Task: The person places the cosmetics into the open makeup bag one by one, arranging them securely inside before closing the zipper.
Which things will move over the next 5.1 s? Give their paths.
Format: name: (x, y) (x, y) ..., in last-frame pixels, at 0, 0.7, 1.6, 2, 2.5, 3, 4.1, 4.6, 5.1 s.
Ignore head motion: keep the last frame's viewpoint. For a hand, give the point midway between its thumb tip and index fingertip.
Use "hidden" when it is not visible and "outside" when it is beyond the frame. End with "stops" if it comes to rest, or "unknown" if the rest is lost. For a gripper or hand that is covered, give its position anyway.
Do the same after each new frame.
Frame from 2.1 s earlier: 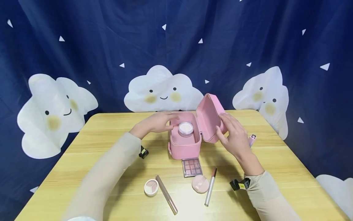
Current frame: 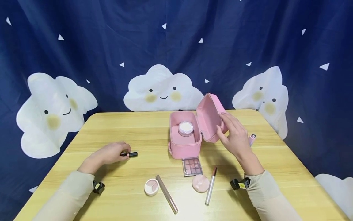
black lipstick tube: (129, 155) (134, 157) (134, 152) (135, 151) (136, 150) (142, 142) (160, 132) (172, 126) (178, 114)
white-handled makeup brush: hidden hidden (137, 158) (138, 158) (143, 154) (149, 147) (153, 148) stops
left hand: (127, 157) (131, 159) (132, 155) (133, 153) (134, 152) (142, 144) (161, 134) (171, 128) (177, 118)

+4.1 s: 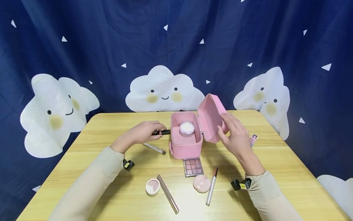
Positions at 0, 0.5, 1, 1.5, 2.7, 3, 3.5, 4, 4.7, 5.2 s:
black lipstick tube: (162, 132) (173, 126) (180, 114) (179, 115) (178, 122) stops
white-handled makeup brush: (153, 148) (153, 148) (153, 148) (165, 143) (159, 137) stops
left hand: (162, 134) (172, 128) (178, 118) (179, 117) (178, 116) (170, 117) (161, 129) (159, 148) (158, 187) (156, 192)

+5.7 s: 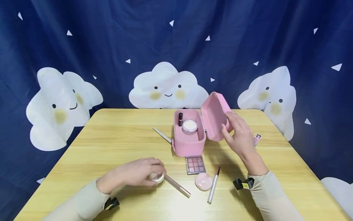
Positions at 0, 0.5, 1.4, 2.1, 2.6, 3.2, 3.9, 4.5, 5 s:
small round white concealer pot: (157, 177) (165, 155) (186, 131) (193, 133) (194, 136) stops
rose-gold makeup pen: (175, 184) (182, 177) stops
left hand: (160, 180) (168, 158) (189, 132) (194, 135) (194, 136) (196, 135) (194, 143) (192, 162) (196, 169)

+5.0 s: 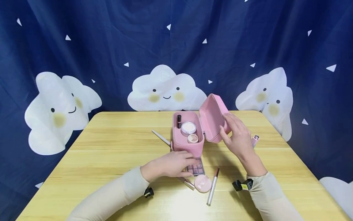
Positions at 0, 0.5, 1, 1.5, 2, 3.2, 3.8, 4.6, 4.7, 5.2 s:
square eyeshadow palette: (194, 166) (194, 166) (194, 167) (195, 167) (192, 169) (192, 165) (193, 147) (190, 134) (190, 134) (186, 138)
left hand: (195, 171) (189, 179) (185, 180) (193, 175) (193, 176) (193, 169) (196, 150) (191, 135) (190, 136) (188, 137)

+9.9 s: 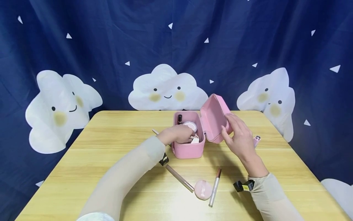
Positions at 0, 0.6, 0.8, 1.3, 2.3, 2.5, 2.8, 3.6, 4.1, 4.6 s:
rose-gold makeup pen: (180, 178) (180, 178) (180, 178) (180, 178) (183, 182) (183, 182) (183, 185) (184, 174) (182, 163) (183, 142)
left hand: (191, 140) (190, 141) (189, 150) (187, 174) (181, 185) (181, 185) (181, 185) (182, 176) (180, 163) (180, 141)

